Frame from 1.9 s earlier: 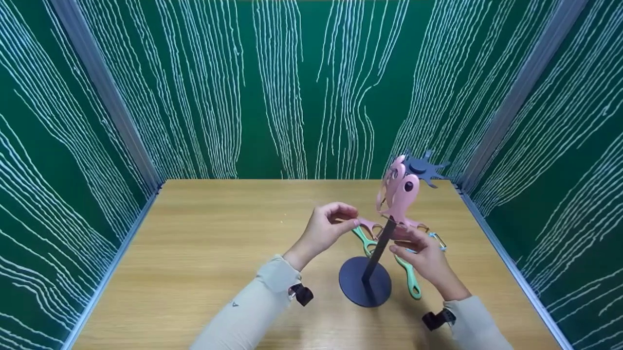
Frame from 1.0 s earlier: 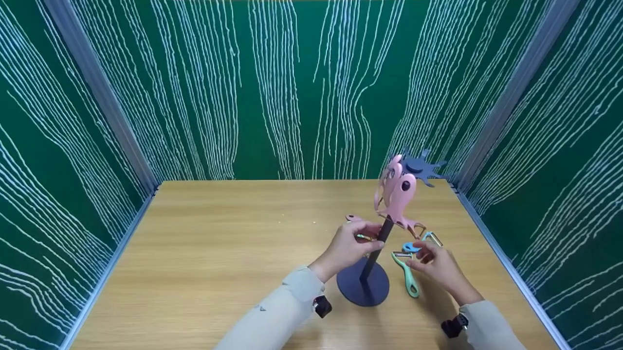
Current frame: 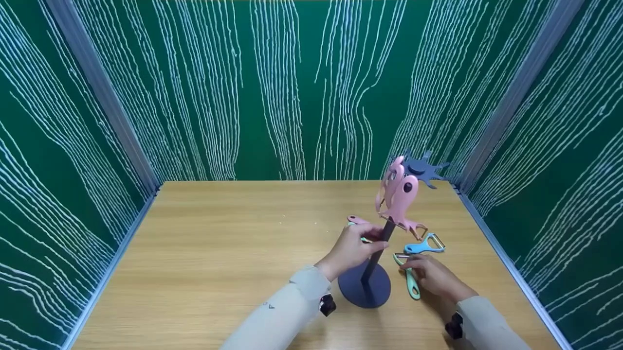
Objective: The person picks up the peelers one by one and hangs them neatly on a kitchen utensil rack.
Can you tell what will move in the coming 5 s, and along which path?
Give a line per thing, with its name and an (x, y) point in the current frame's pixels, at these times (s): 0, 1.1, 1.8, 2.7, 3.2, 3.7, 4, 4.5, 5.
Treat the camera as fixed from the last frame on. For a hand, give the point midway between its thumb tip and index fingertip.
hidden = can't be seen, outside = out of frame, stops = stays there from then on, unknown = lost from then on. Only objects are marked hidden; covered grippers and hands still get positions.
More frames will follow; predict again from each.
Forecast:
mint green peeler: (410, 277) (409, 265) (418, 232) (436, 207) (453, 205) (444, 210) (434, 208) (428, 210) (425, 209)
right hand: (421, 271) (423, 261) (430, 231) (445, 210) (460, 207) (451, 215) (442, 216) (437, 219) (432, 219)

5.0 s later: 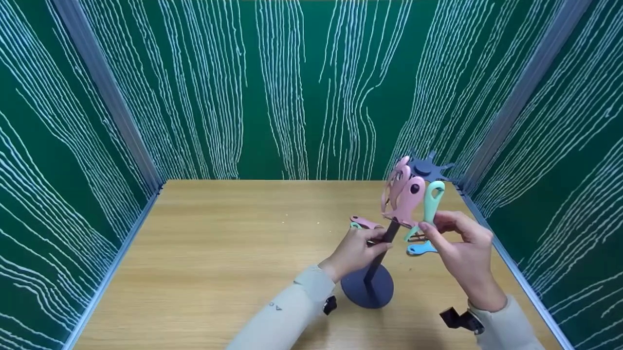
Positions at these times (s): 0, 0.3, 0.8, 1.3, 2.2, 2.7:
right hand: (436, 220) (446, 217) (459, 210) (450, 215) (436, 231) (436, 240)

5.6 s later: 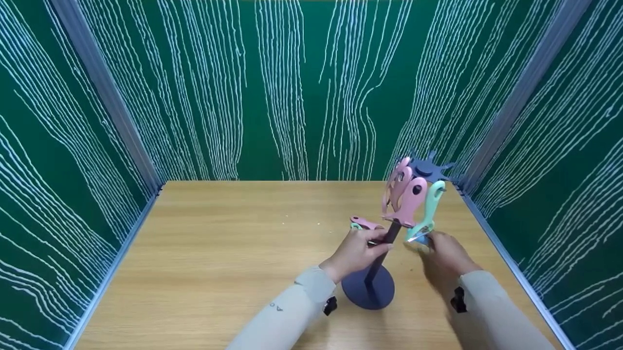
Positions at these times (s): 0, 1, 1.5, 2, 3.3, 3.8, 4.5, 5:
blue peeler: (423, 240) (428, 233) (432, 227) (434, 224) (442, 212) (448, 208) (460, 202) (468, 199)
right hand: (435, 238) (438, 231) (443, 224) (442, 220) (451, 208) (457, 203) (469, 199) (477, 196)

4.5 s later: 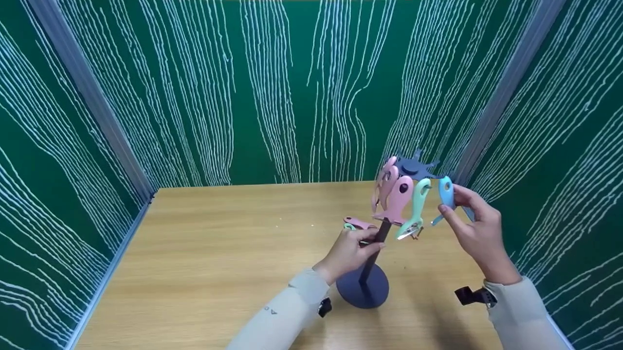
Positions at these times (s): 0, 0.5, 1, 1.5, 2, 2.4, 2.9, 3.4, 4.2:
blue peeler: (448, 198) (454, 196) (446, 194) (436, 192) (433, 195) stops
right hand: (456, 195) (463, 192) (453, 188) (443, 188) (443, 191) (453, 191) (458, 191) (448, 197) (433, 211)

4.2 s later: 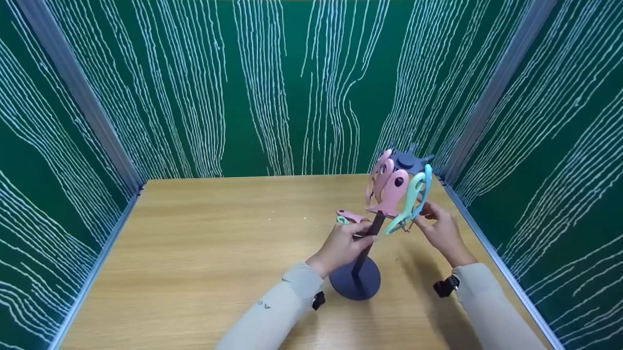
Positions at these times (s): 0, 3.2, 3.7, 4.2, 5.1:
pink peeler: (405, 227) hidden (388, 222) (388, 221) (399, 212)

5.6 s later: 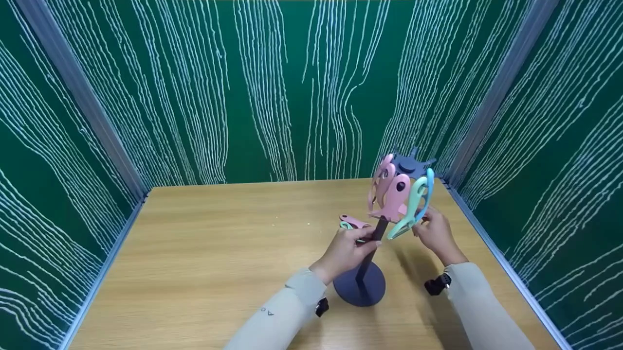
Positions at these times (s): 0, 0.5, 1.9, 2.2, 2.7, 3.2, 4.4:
pink peeler: (405, 210) (418, 205) (434, 173) (436, 170) (443, 167) (453, 166) (436, 184)
right hand: (423, 218) (425, 209) (446, 175) (450, 171) (457, 169) (466, 167) (444, 181)

